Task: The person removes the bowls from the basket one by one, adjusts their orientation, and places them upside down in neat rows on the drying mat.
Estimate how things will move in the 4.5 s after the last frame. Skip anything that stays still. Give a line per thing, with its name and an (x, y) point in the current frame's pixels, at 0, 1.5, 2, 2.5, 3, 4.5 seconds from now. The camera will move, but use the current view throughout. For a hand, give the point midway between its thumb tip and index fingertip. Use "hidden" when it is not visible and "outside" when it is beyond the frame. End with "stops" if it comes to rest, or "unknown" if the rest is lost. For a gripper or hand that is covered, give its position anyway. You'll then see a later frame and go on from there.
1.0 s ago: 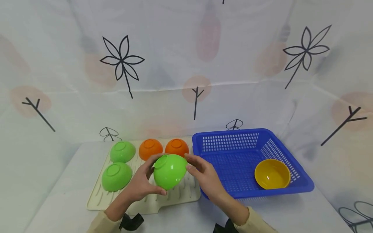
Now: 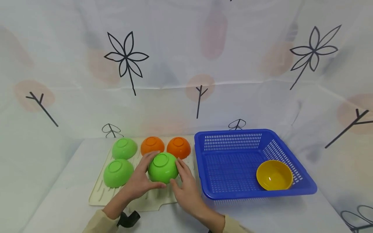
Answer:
green plastic bowl: (163, 168) (151, 171) stops
left hand: (168, 168) (156, 166) stops
right hand: (178, 170) (164, 174) (163, 175) (164, 168) (185, 157) (269, 149)

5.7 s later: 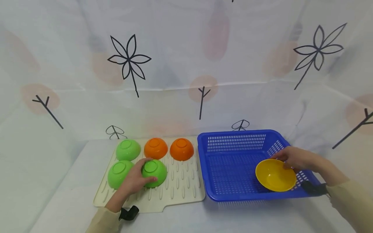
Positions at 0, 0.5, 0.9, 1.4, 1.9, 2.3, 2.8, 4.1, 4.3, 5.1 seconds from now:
yellow plastic bowl: (276, 175) (267, 165) (255, 164) (240, 172) (223, 179) (210, 180) (195, 176) (184, 172) (184, 172) (181, 167)
left hand: (159, 169) (160, 170) (159, 169) (161, 168) (169, 169) (181, 174) (186, 175) (180, 171) (180, 171) (176, 168)
right hand: (284, 165) (277, 157) (265, 154) (251, 161) (235, 168) (223, 167) (209, 165) (202, 165) stops

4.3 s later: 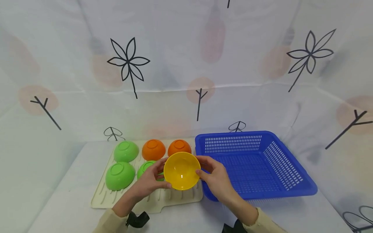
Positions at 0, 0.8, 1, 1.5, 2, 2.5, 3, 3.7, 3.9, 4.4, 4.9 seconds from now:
yellow plastic bowl: (182, 171) (179, 166) (178, 167) (177, 166) (175, 169) (173, 170) (172, 171) (169, 175) (171, 176) (176, 175) (180, 173)
right hand: (200, 165) (200, 163) (199, 163) (197, 161) (195, 163) (192, 163) (189, 165) (181, 173) (182, 175) (189, 175) (193, 173)

